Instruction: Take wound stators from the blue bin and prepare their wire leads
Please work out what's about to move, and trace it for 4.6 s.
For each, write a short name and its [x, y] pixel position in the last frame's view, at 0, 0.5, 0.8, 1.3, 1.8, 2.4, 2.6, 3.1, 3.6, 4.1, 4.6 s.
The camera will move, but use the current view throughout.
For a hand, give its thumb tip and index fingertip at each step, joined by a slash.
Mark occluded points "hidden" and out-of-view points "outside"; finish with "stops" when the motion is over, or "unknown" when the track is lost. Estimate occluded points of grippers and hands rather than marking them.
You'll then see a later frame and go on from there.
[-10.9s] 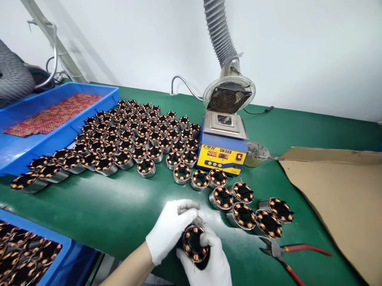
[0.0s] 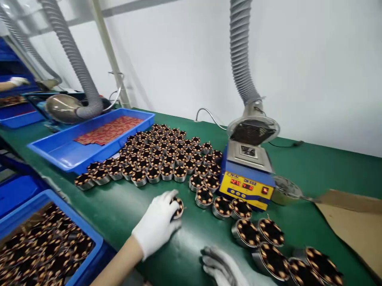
copper-wound stator: [175, 208] outside outside [221, 279] [221, 284] outside outside outside [216, 284] stops
left hand: [177, 217]/[180, 206] outside outside outside/[241, 266] [235, 272]/[242, 280] outside/[234, 271] [215, 236]/[214, 233] [207, 234]/[205, 219] [209, 244]/[211, 239] [214, 245]/[218, 234] [223, 251]/[225, 245]

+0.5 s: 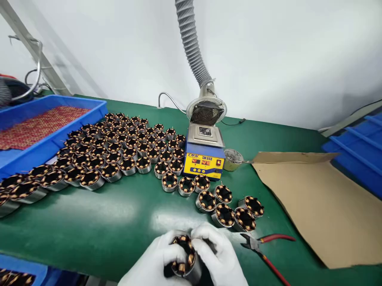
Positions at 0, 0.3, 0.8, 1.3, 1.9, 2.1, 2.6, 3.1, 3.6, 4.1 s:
copper-wound stator: [185, 257] [186, 263] [187, 247] [186, 252] [194, 255] [196, 256] [189, 253] stops
left hand: outside/[190, 277] outside/[186, 278] [191, 261]/[200, 231] [194, 238]/[200, 242] [194, 251]/[195, 238] [176, 215]/[176, 212] [170, 216]/[169, 203] [173, 224]/[175, 218] [178, 223]/[182, 212] [186, 224]/[188, 219]
right hand: [189, 240]/[190, 250] [230, 227]/[225, 225] [198, 239]/[188, 228] [194, 240]/[184, 235] [204, 239]/[185, 237] [205, 241]/[185, 242] [175, 261]/[188, 233] [169, 251]/[185, 237] [174, 250]/[185, 235] [175, 249]/[186, 232]

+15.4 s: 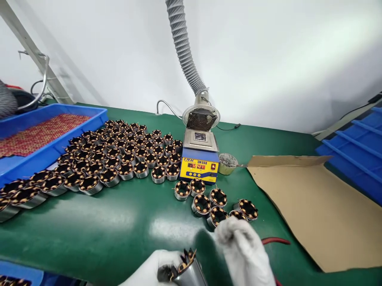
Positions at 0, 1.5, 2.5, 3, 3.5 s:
copper-wound stator: hidden [190, 249] [177, 250] stops
right hand: [234, 231]/[226, 230] [200, 235]/[181, 235] [163, 256]/[177, 245] [165, 255]/[178, 244] [163, 258]/[177, 242]

